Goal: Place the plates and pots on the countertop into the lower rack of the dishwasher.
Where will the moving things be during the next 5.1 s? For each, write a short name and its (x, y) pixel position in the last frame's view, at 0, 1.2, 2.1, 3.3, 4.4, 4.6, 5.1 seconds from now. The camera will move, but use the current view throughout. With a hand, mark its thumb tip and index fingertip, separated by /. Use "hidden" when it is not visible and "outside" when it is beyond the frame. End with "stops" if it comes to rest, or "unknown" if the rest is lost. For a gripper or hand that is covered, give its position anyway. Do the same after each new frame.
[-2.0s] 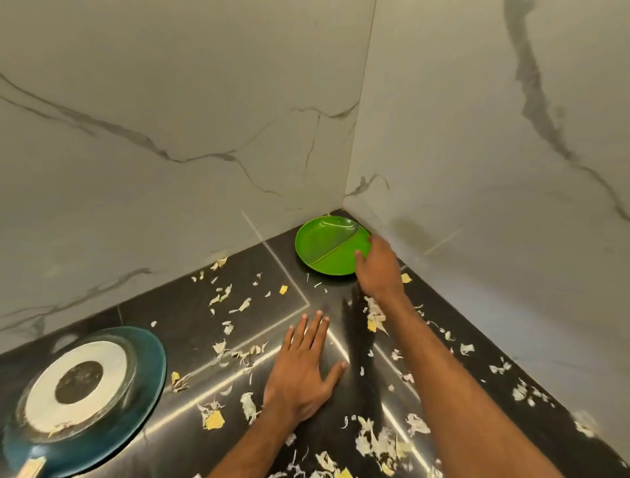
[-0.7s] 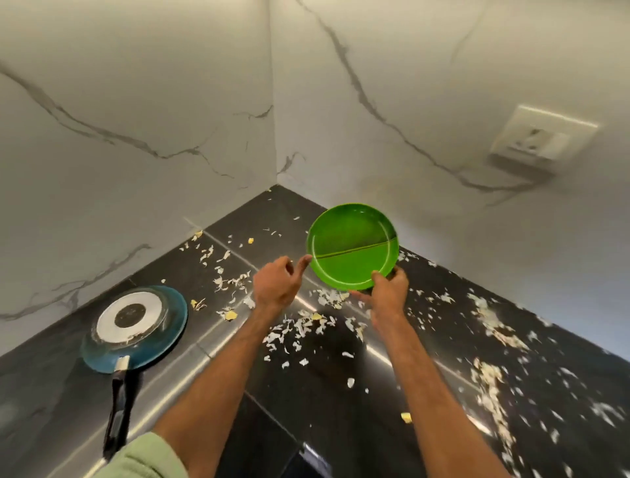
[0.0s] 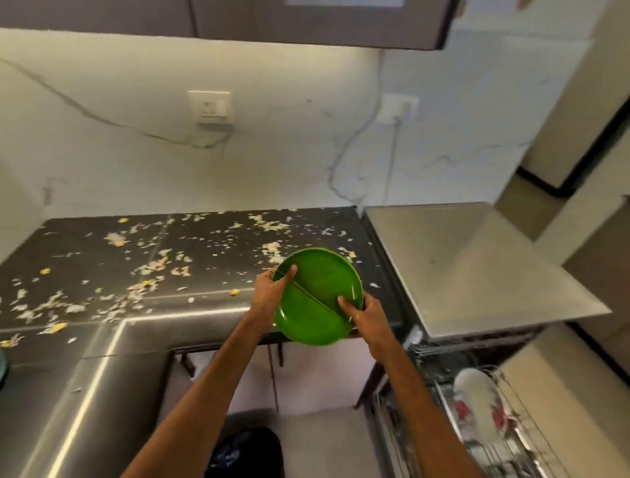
green divided plate: (317, 296) outside (519, 399) (493, 393) (499, 405) stops
white plate with red flowers: (479, 405) (479, 405) (486, 394) (487, 391) (494, 404) stops
left hand: (297, 270)/(298, 273) (602, 464)/(577, 442) (515, 419)/(498, 392) (514, 422)/(497, 394) (577, 461)/(555, 421) outside/(601, 455) outside
right hand: (337, 300)/(339, 295) outside (527, 394)/(526, 374) (499, 408)/(500, 387) (590, 440)/(583, 410) outside outside

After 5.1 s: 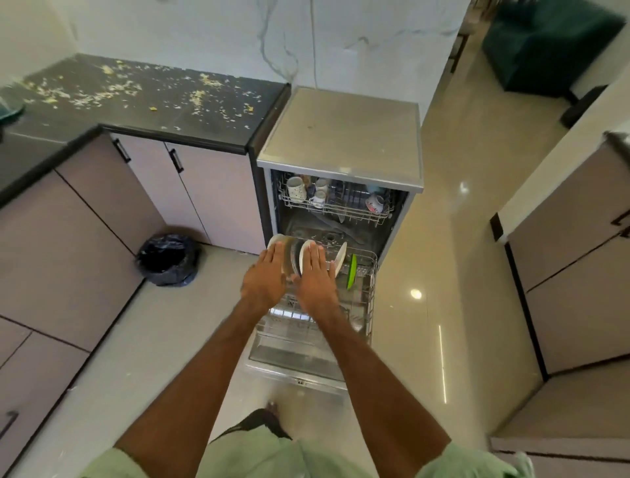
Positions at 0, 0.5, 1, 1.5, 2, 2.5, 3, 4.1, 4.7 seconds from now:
teal frying pan with black handle: (8, 110) (8, 110) (8, 110) (8, 110) (8, 110) outside (2, 123) (35, 102) (94, 76)
left hand: (290, 275)/(277, 241) (181, 244)/(174, 214) (41, 187)/(29, 211) outside outside outside outside outside (7, 103)/(9, 108)
right hand: (294, 275)/(311, 245) (214, 234)/(229, 205) (52, 186)/(63, 151) outside/(3, 116) outside/(6, 113) outside outside outside/(2, 108) (5, 67)/(21, 84)

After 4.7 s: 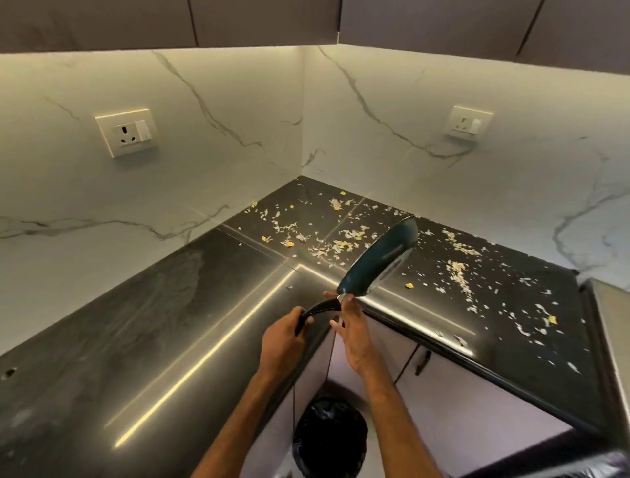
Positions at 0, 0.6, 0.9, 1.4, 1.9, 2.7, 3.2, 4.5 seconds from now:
teal frying pan with black handle: (380, 258) (512, 456) outside hidden hidden outside outside outside
left hand: (310, 319)/(308, 324) outside outside outside unknown
right hand: (345, 293)/(331, 291) outside/(549, 469) outside unknown

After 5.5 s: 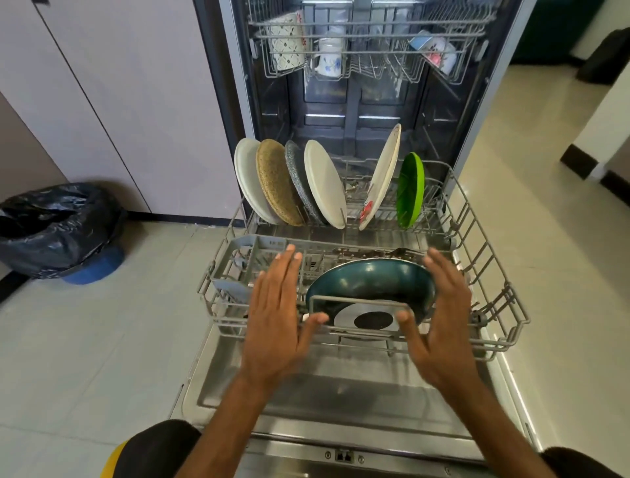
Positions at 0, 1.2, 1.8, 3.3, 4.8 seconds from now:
lower wire dishwasher rack: (356, 258) (357, 212) (357, 195) (356, 163) (358, 154)
left hand: (325, 305)/(297, 255) (342, 248)/(316, 213) (341, 257)/(322, 211) (336, 261)/(320, 243) (335, 259)/(320, 246)
right hand: (396, 306)/(424, 259) (384, 224)/(404, 197) (350, 241)/(355, 213) (348, 203)/(352, 176) (346, 192)/(352, 166)

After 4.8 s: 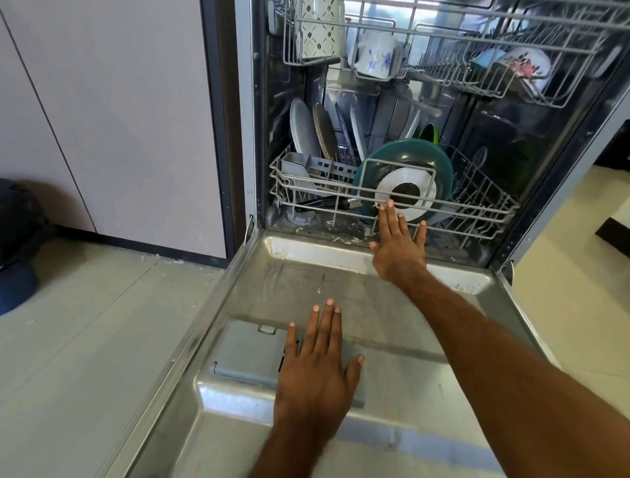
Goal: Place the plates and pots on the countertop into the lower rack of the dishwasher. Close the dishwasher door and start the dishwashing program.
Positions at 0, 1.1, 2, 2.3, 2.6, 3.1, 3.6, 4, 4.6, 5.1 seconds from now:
lower wire dishwasher rack: (389, 192) (385, 208) (385, 208) (385, 208) (385, 208) (385, 208) (385, 208) hidden hidden hidden
stainless steel dishwasher door: (359, 389) (359, 389) (356, 441) (357, 440) (364, 446) (456, 354) outside outside outside outside
left hand: (356, 351)/(330, 321) (403, 451)/(398, 386) outside outside outside unknown
right hand: (374, 241)/(385, 206) outside/(410, 433) outside outside outside unknown

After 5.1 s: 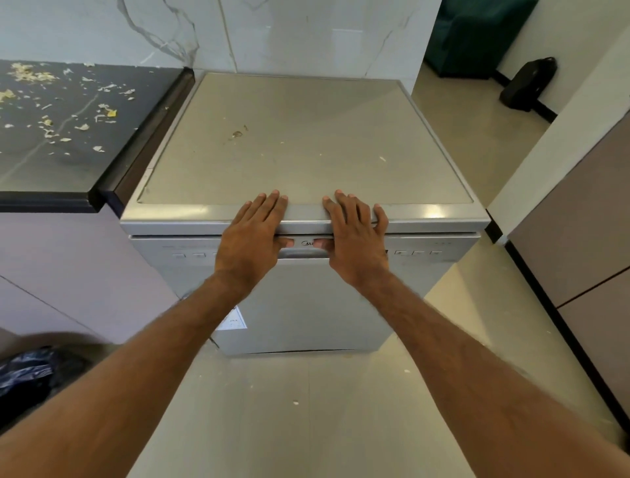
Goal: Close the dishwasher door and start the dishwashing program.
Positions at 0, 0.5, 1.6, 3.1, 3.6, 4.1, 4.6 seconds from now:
left hand: (287, 237)/(278, 195) (287, 235)/(278, 198) (284, 250)/(279, 198) outside outside outside outside
right hand: (317, 241)/(329, 199) (319, 238)/(330, 203) (340, 255)/(332, 195) outside outside outside outside

